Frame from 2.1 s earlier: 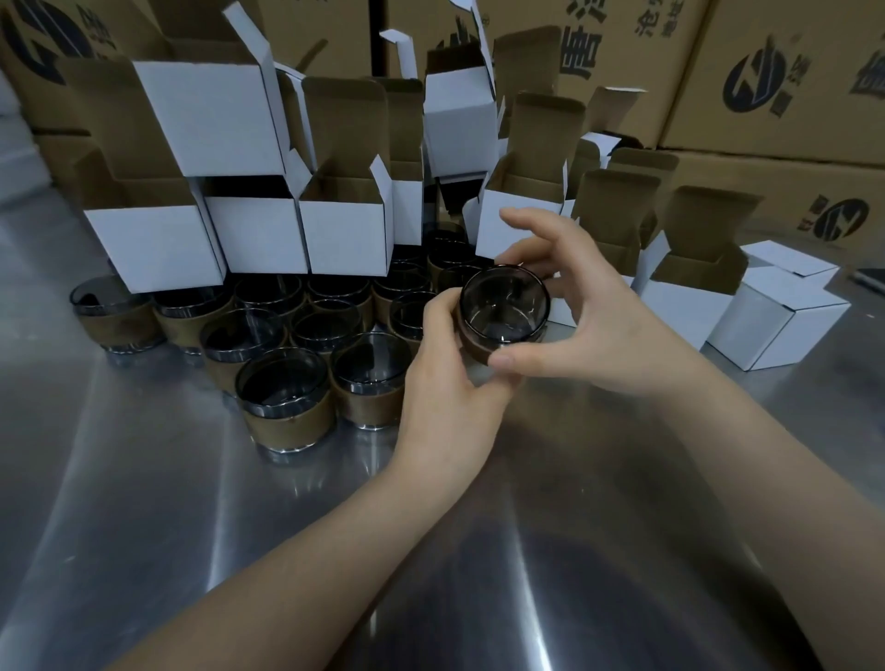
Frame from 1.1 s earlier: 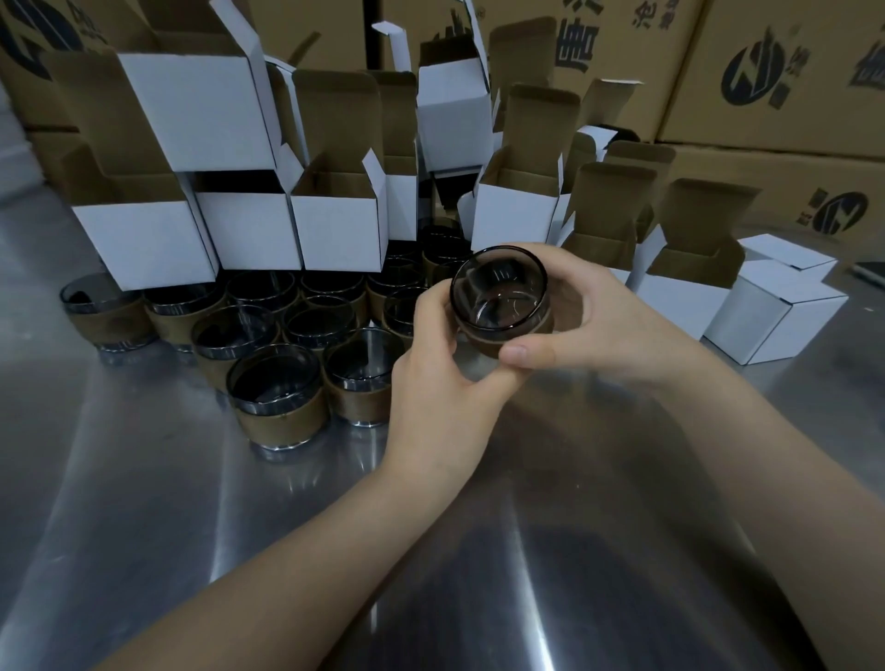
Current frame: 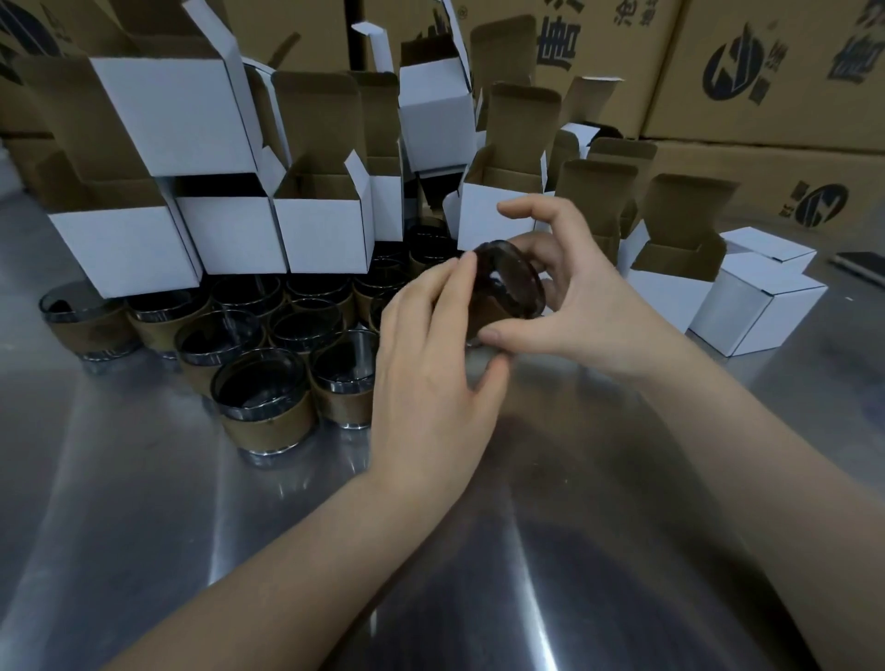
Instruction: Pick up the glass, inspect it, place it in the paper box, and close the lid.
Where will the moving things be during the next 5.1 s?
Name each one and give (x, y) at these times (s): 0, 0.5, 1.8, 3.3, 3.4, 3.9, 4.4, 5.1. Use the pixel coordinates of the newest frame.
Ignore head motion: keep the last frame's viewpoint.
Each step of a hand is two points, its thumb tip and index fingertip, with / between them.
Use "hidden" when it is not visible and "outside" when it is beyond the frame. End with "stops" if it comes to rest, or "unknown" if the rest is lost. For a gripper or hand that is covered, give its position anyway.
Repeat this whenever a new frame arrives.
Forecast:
smoky glass with brown band: (502, 289) (486, 280) (483, 303) (532, 274) (541, 285) (572, 261) (513, 290) (525, 241)
white paper box: (597, 253) (597, 253) (597, 253) (597, 253) (597, 253) (596, 240) (493, 263) (497, 333)
left hand: (493, 345)/(458, 259) (488, 343)/(439, 261) (494, 311)/(452, 250) (499, 343)/(469, 284) (502, 351)/(489, 304) (493, 361)/(504, 320) (517, 340)/(443, 223) (533, 368)/(455, 256)
right hand: (478, 332)/(496, 211) (464, 336)/(489, 201) (498, 283)/(467, 269) (509, 283)/(531, 253) (513, 303)/(538, 264) (539, 286)/(573, 244) (501, 328)/(492, 261) (518, 250)/(501, 209)

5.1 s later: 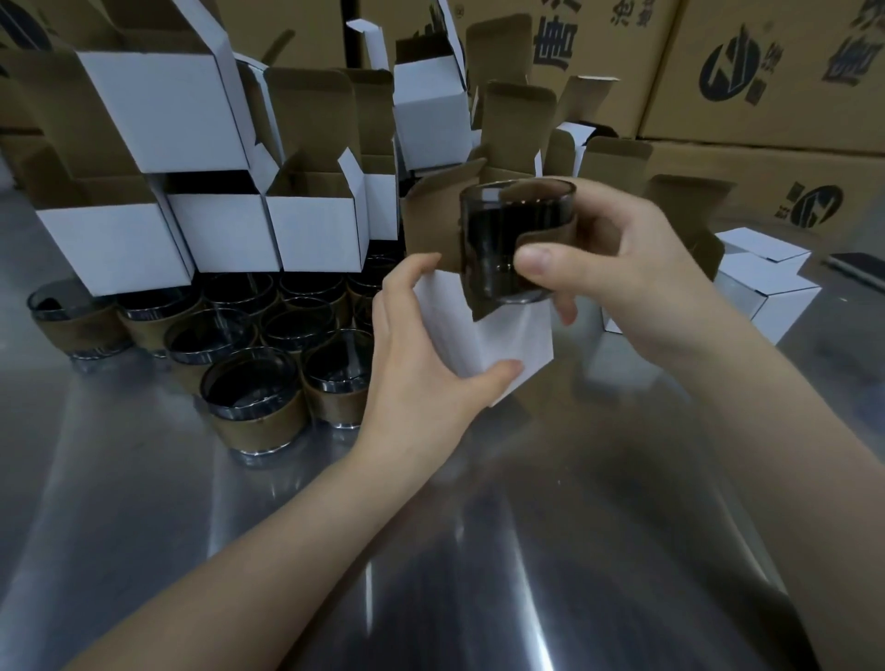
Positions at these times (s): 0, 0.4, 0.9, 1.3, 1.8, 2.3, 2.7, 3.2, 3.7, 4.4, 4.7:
smoky glass with brown band: (517, 239) (511, 257) (493, 285) (508, 307) hidden hidden hidden hidden hidden hidden hidden
white paper box: (487, 332) (503, 342) (502, 344) (499, 351) (500, 355) (506, 359) stops
left hand: (526, 368)/(448, 255) (533, 398)/(490, 296) (527, 400)/(484, 287) (523, 400)/(488, 288) (526, 399)/(493, 284) (505, 336)/(499, 297) (489, 344)/(447, 267) (517, 338)/(496, 279) (487, 337)/(514, 310) (502, 359)/(512, 327) (502, 364)/(513, 343)
right hand: (509, 248)/(494, 206) (489, 282)/(511, 174) (495, 319)/(498, 253) (499, 340)/(487, 296) (502, 338)/(482, 284) (521, 293)/(494, 278) (573, 164)/(517, 200) (543, 288)/(526, 277) (536, 317)/(523, 300) (541, 331)/(529, 324) (531, 335)/(527, 339)

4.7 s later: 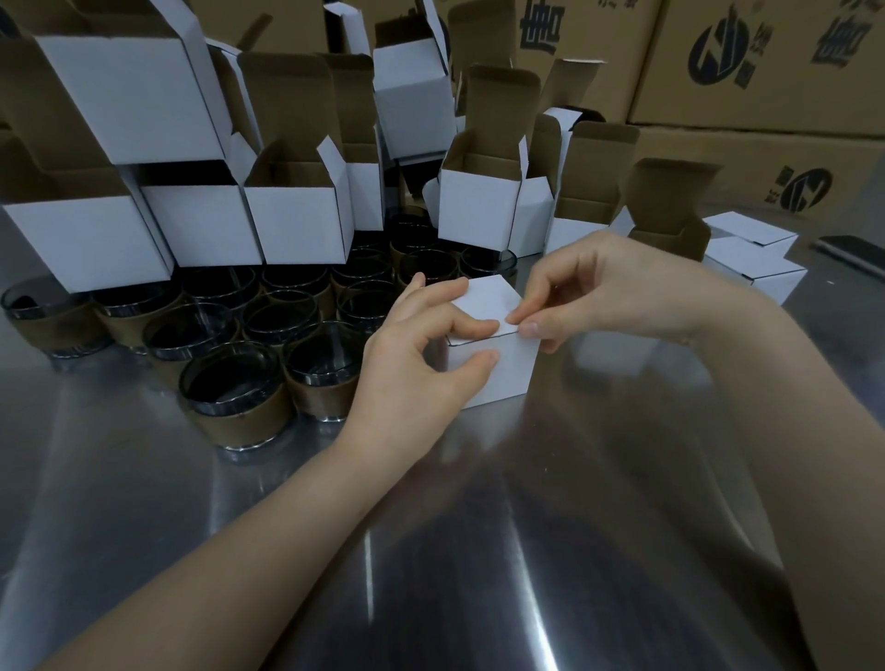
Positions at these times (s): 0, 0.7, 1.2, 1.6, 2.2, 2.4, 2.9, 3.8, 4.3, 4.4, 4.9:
white paper box: (489, 343) (532, 346) (657, 297) stops
white paper box: (664, 239) (664, 239) (664, 239) (570, 271) (494, 300) (507, 302) (555, 276) stops
smoky glass with brown band: hidden (424, 281) (424, 281) (424, 281) (424, 281) (424, 281) (424, 281) (393, 305) (434, 272) (436, 275) (422, 288)
left hand: (487, 354)/(497, 332) (494, 366)/(506, 310) (489, 374)/(517, 373) (498, 380)/(523, 349) (503, 370)/(489, 286) (504, 374)/(497, 293) (489, 376)/(508, 338) (489, 379)/(490, 385) (453, 326)/(382, 231) (461, 327)/(382, 234) (462, 333)/(395, 264)
right hand: (516, 324)/(512, 328) (531, 366)/(501, 292) (566, 240)/(599, 229) (612, 214)/(614, 251) (567, 253)/(567, 298) (586, 260)/(585, 303) (643, 186)/(642, 233) (395, 304)/(417, 307) (466, 294)/(470, 280) (469, 301)/(475, 280) (443, 342)/(429, 232)

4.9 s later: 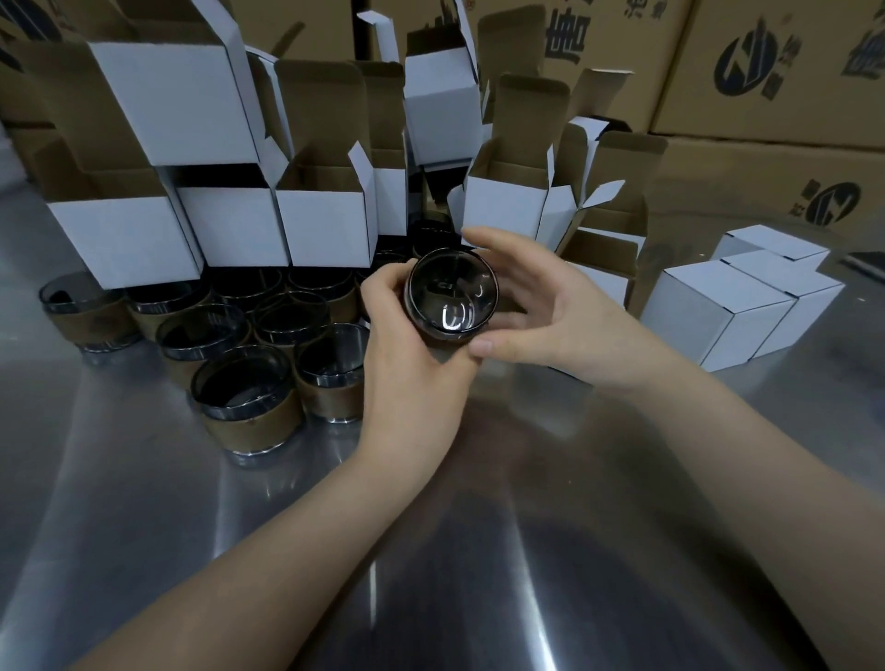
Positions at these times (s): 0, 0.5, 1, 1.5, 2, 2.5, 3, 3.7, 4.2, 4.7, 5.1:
smoky glass with brown band: (451, 295) (452, 293) (462, 292) (474, 305) (474, 294) (482, 286) (488, 267) (475, 286) (484, 292) (490, 291) (496, 283)
left hand: (488, 341)/(425, 270) (502, 341)/(430, 276) (533, 333)/(441, 267) (516, 342)/(455, 275) (512, 342)/(441, 268) (522, 323)/(463, 279) (462, 307)/(448, 289) (486, 320)/(489, 289) (477, 315)/(490, 271) (496, 324)/(469, 271) (518, 344)/(453, 272)
right hand: (470, 349)/(459, 239) (470, 339)/(458, 246) (491, 295)/(460, 228) (474, 333)/(481, 204) (483, 349)/(462, 239) (510, 271)/(474, 255) (489, 298)/(494, 224) (473, 322)/(465, 223) (483, 331)/(476, 234) (492, 327)/(480, 225) (493, 278)/(471, 255)

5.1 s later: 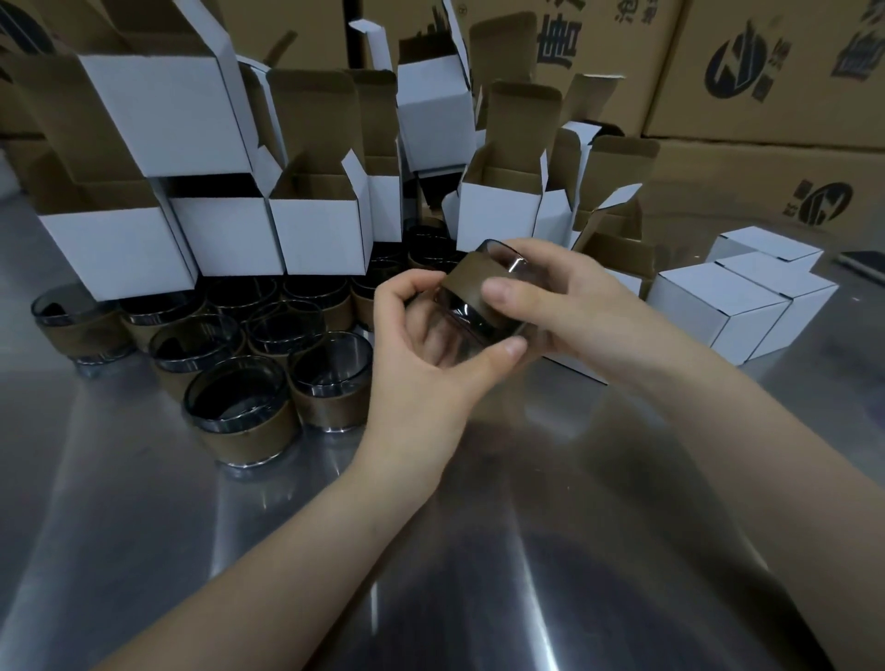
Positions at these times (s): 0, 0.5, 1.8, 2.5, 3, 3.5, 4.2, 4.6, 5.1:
white paper box: (603, 296) (603, 296) (514, 350) (524, 359) (523, 360) (524, 360) (505, 354) stops
smoky glass with brown band: (491, 291) (627, 217) (570, 218) (538, 286) (526, 311) (518, 326) hidden hidden hidden
left hand: (513, 351)/(448, 280) (524, 371)/(497, 312) (517, 360)/(486, 303) (522, 364)/(493, 307) (528, 365)/(511, 292) (527, 369)/(514, 295) (505, 360)/(496, 310) (477, 320)/(491, 299) (484, 324)/(472, 278)
right hand: (487, 286)/(466, 263) (625, 175)/(619, 190) (579, 182)/(548, 176) (504, 322)/(496, 223) (502, 335)/(518, 277) (498, 342)/(501, 298) (502, 310)/(494, 251) (529, 303)/(507, 286) (532, 331)/(503, 278)

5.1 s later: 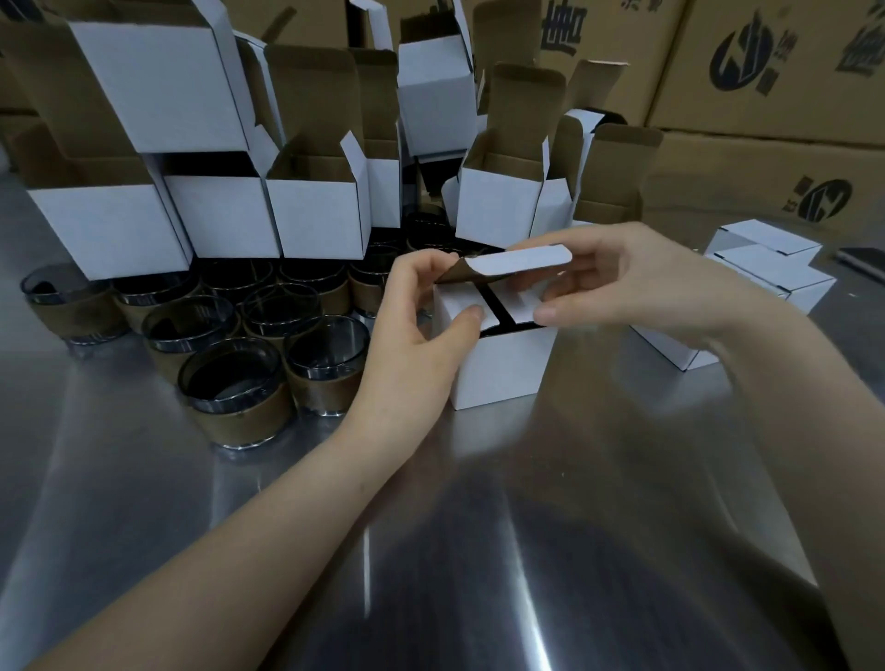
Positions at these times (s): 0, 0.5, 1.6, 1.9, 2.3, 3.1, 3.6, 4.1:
white paper box: (691, 336) (691, 336) (691, 336) (691, 336) (691, 336) (780, 295) (775, 303) (775, 303)
white paper box: (498, 343) (507, 345) (509, 345) (510, 340) (539, 333) (651, 304) (679, 291) (679, 291)
closed white paper box: (784, 277) (784, 277) (784, 277) (784, 277) (784, 277) (821, 280) (833, 281) (833, 281)
closed white paper box: (765, 239) (765, 239) (765, 239) (765, 239) (765, 239) (783, 231) stops
left hand: (482, 310)/(471, 262) (493, 323)/(489, 254) (508, 350)/(519, 334) (507, 343)/(528, 322) (497, 334)/(514, 307) (505, 367)/(529, 371) (503, 363)/(527, 368) (500, 358)/(521, 361)
right hand: (530, 317)/(502, 263) (558, 302)/(530, 272) (545, 338)/(520, 319) (502, 357)/(513, 315) (521, 343)/(509, 275) (633, 280)/(644, 242) (561, 281)/(555, 237) (510, 301)/(528, 285)

